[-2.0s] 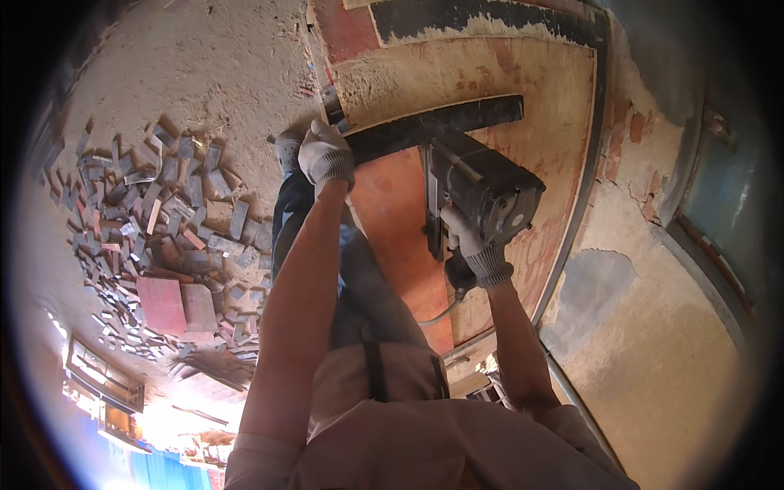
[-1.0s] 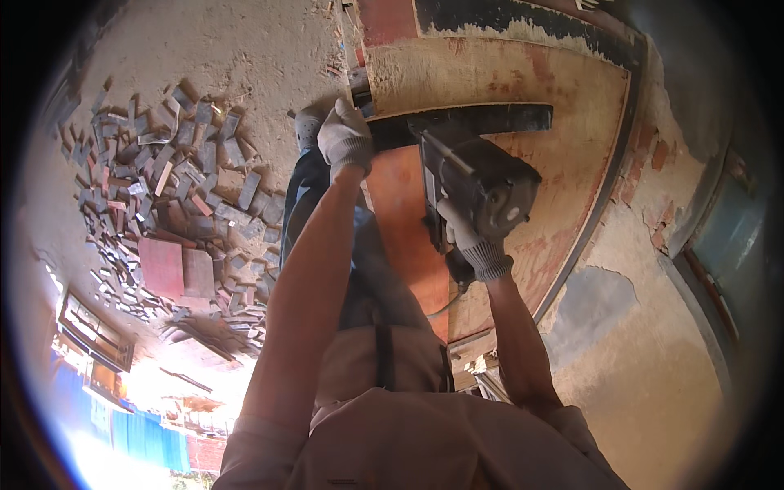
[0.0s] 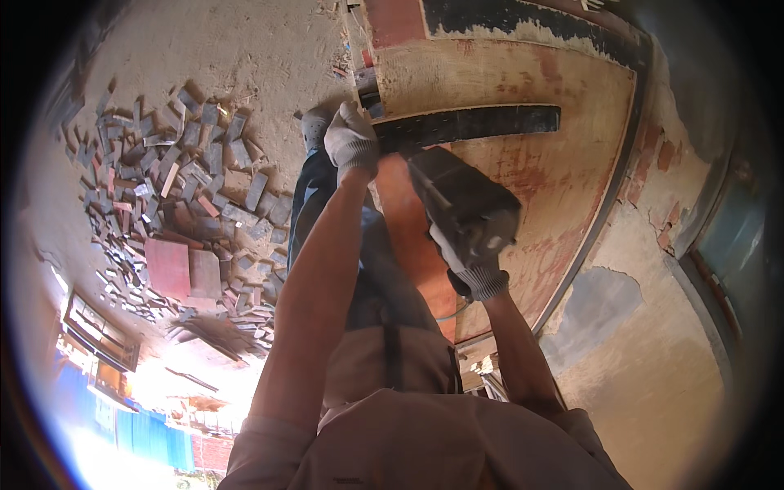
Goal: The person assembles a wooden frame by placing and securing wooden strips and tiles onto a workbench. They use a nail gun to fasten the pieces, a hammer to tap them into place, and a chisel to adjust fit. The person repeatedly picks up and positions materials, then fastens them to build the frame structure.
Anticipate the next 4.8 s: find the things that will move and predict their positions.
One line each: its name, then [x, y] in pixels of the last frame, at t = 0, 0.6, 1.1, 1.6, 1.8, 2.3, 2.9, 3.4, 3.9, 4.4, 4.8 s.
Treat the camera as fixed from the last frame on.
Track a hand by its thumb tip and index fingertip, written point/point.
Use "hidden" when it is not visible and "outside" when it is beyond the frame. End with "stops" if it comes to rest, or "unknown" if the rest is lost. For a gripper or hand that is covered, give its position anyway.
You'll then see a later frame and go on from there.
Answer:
black nail gun: [463, 202] [412, 333] [420, 371] [454, 362] [443, 364] stops
claw hammer with wooden handle: hidden hidden [450, 364] [450, 364] [449, 362] [451, 388] [435, 389] [438, 370] [459, 324] [484, 220] [442, 188]
red wooden frame with black end strips: [410, 233] [403, 227] [389, 271] [380, 271] [383, 273] [398, 272] [403, 265] [397, 281] [403, 273] [409, 252] [413, 253]
left hand: [346, 100]/[352, 104] [331, 78]/[322, 72] [362, 213]/[351, 191] [418, 250]/[407, 234] [426, 250]/[417, 235] [437, 253]/[431, 237] [449, 250]/[447, 233] [440, 254]/[433, 238] [431, 291]/[420, 277] [345, 173]/[345, 174] [355, 178]/[359, 181]
right hand: [438, 240]/[432, 220] [406, 347]/[421, 330] [416, 376]/[414, 379] [447, 361]/[452, 366] [441, 355]/[447, 361] [439, 380]/[442, 377] [423, 380]/[421, 373] [422, 365]/[426, 362] [444, 324]/[447, 317] [446, 225]/[451, 213] [440, 201]/[446, 185]

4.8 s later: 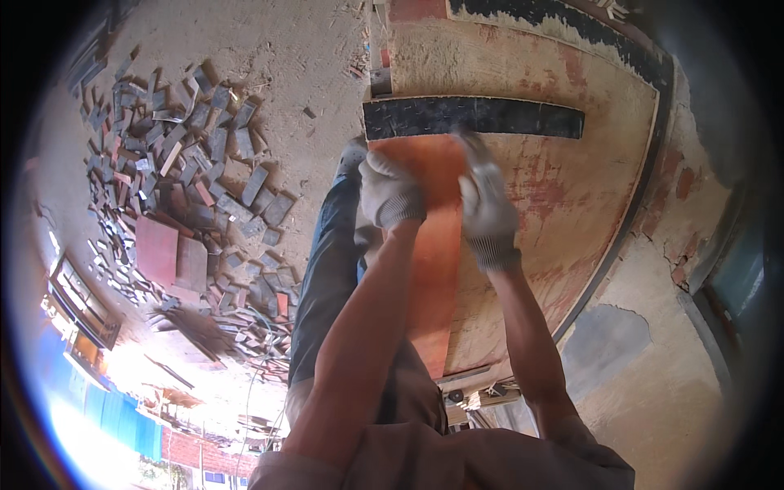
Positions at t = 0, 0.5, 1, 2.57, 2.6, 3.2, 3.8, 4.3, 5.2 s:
claw hammer with wooden handle: [480, 165] [512, 161] [468, 133] [508, 287] [508, 313] [462, 410] stops
red wooden frame with black end strips: [431, 251] [436, 251] [439, 254] [424, 253] [427, 266] [407, 307] [427, 361] [519, 405] [606, 374]
left hand: [376, 151]/[379, 162] [379, 150]/[382, 164] [384, 149]/[386, 163] [381, 125]/[363, 120] [382, 125]/[365, 117] [414, 302]/[407, 284] [425, 365]/[418, 345] [535, 400]/[534, 381] [654, 329]/[649, 301]
right hand: [477, 179]/[484, 164] [475, 169]/[481, 162] [462, 159]/[472, 148] [422, 248]/[431, 238] [429, 267]/[437, 262] [431, 387]/[427, 386] [422, 382]/[411, 379] [489, 423]/[487, 412] [527, 422]/[519, 406]

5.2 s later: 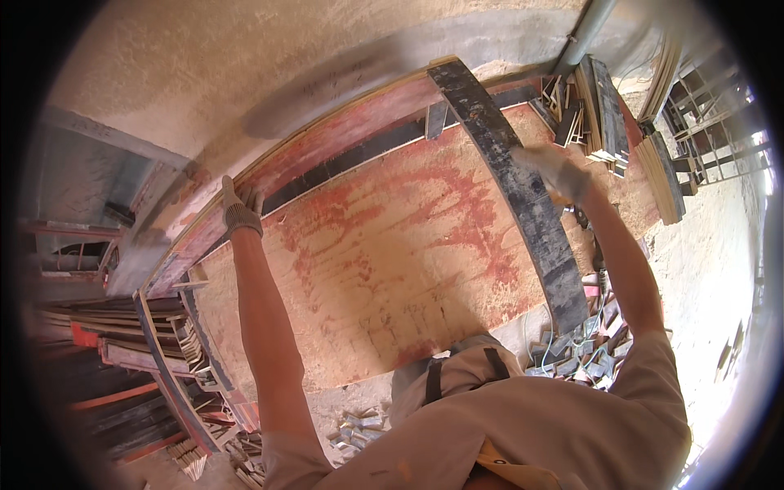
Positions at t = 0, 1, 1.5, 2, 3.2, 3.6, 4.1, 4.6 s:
claw hammer with wooden handle: [557, 252] [557, 252] [557, 252] [554, 224] [506, 282] [518, 277] [528, 266] [508, 271]
red wooden frame with black end strips: [300, 153] [376, 299] [399, 267] [402, 276] [418, 269] [415, 268] [416, 272] [412, 273]
left hand: [224, 176]/[236, 184] [289, 281]/[298, 296] [333, 249]/[336, 261] [425, 263]/[408, 246] [476, 264]/[483, 250] stops
right hand: [511, 151]/[513, 160] [611, 310]/[608, 329] [564, 207]/[553, 196] [549, 239]/[564, 240] [511, 297]/[511, 291] [518, 287]/[516, 286] [520, 280]/[520, 280] [513, 279]/[512, 285]

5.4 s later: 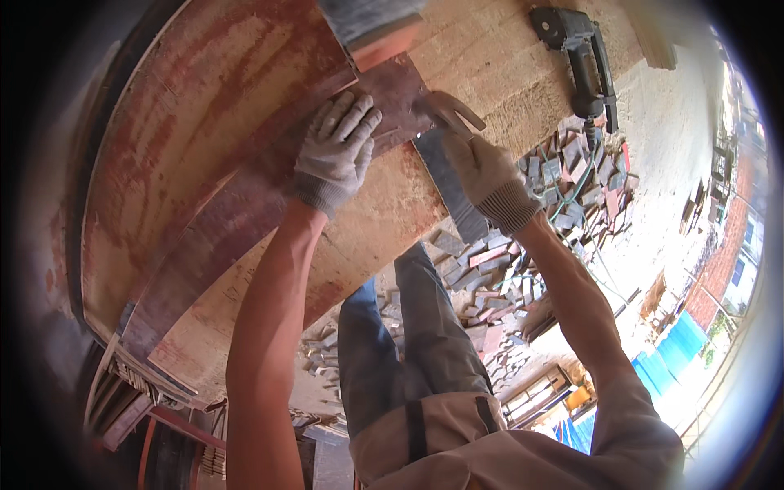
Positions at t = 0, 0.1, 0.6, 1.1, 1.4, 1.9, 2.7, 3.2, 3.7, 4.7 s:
claw hammer with wooden handle: [451, 118] [459, 88] [431, 96] [432, 99] [447, 71] [472, 76] [509, 57] stops
red wooden frame with black end strips: [251, 202] [251, 209] [242, 212] [241, 210] [241, 215] [248, 208] [277, 195] [308, 177] [290, 186] [290, 186]
left hand: [372, 136]/[378, 113] [370, 134]/[377, 113] [372, 137]/[378, 113] [374, 137]/[380, 112] [375, 137]/[381, 112] [369, 133]/[377, 109] [332, 191]/[286, 130] [281, 133]/[272, 93] [346, 259]/[343, 246] [426, 314]/[429, 310]
right hand: [448, 135]/[456, 141] [443, 129]/[446, 134] [436, 114]/[445, 112] [445, 121]/[462, 117] [452, 96]/[451, 79] [466, 96]/[471, 90] [471, 193]/[510, 146] [479, 205]/[500, 166] [444, 332]/[440, 334] [439, 276]/[442, 271]

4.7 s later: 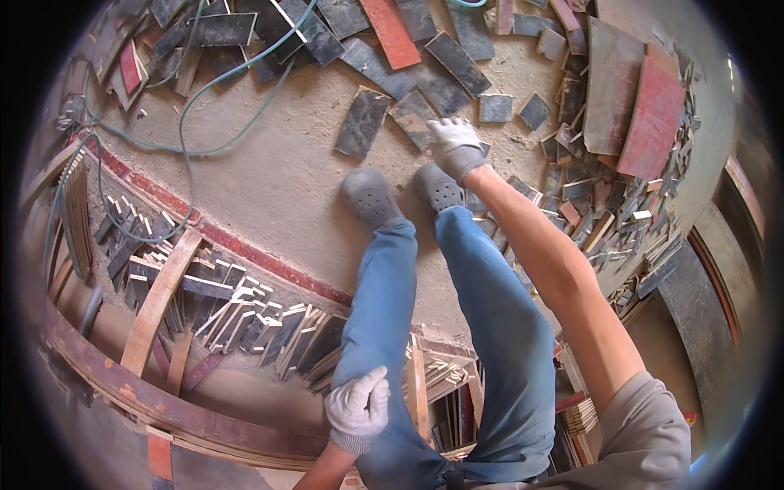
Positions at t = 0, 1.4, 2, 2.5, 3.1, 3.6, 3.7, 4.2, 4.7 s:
red wooden frame with black end strips: [245, 451] [245, 451] [245, 451] [245, 451] [245, 451] [245, 451] [245, 451] [245, 451] [261, 432]
larger dark plywood block: [363, 122] [425, 266] [381, 232] [361, 156] [361, 156] [371, 145] [367, 159] [230, 455] [226, 446]
small dark plywood block: hidden hidden [473, 155] [473, 155] [447, 185] [385, 147] [378, 171] [235, 472] [226, 439]
left hand: [384, 382]/[383, 371] [441, 351]/[430, 339] [395, 384]/[377, 374] [348, 395]/[333, 383] [372, 398]/[355, 384] [374, 398]/[350, 387] [366, 397]/[345, 387] [266, 455]/[244, 465] [246, 435]/[243, 437]
right hand: [433, 143]/[429, 127] [429, 263]/[449, 268] [436, 264]/[442, 247] [498, 148]/[510, 138] [439, 195]/[443, 187] [372, 163]/[383, 157] [370, 178]/[380, 177] [255, 465]/[250, 455] [241, 437]/[237, 431]

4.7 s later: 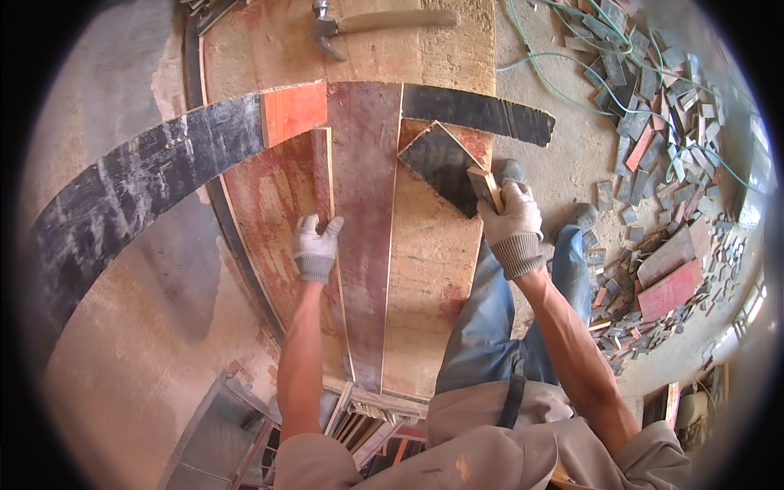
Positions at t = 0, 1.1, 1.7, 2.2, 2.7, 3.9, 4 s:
red wooden frame with black end strips: [361, 233] [370, 236] [364, 255] stops
small dark plywood block: [485, 190] [437, 205] [388, 148] [394, 139] [380, 144] [446, 235] [430, 233]
left hand: [341, 220]/[319, 221] [350, 216]/[329, 217] [422, 182]/[357, 151] [411, 167]/[367, 144] [410, 162]/[360, 153] [435, 217]/[402, 220] [412, 205]/[398, 218]
right hand: [484, 205]/[498, 197] [434, 219]/[446, 212] [419, 168]/[432, 178] [507, 219]/[510, 223] [551, 235]/[550, 238] [592, 318]/[589, 319] [595, 319]/[592, 321]

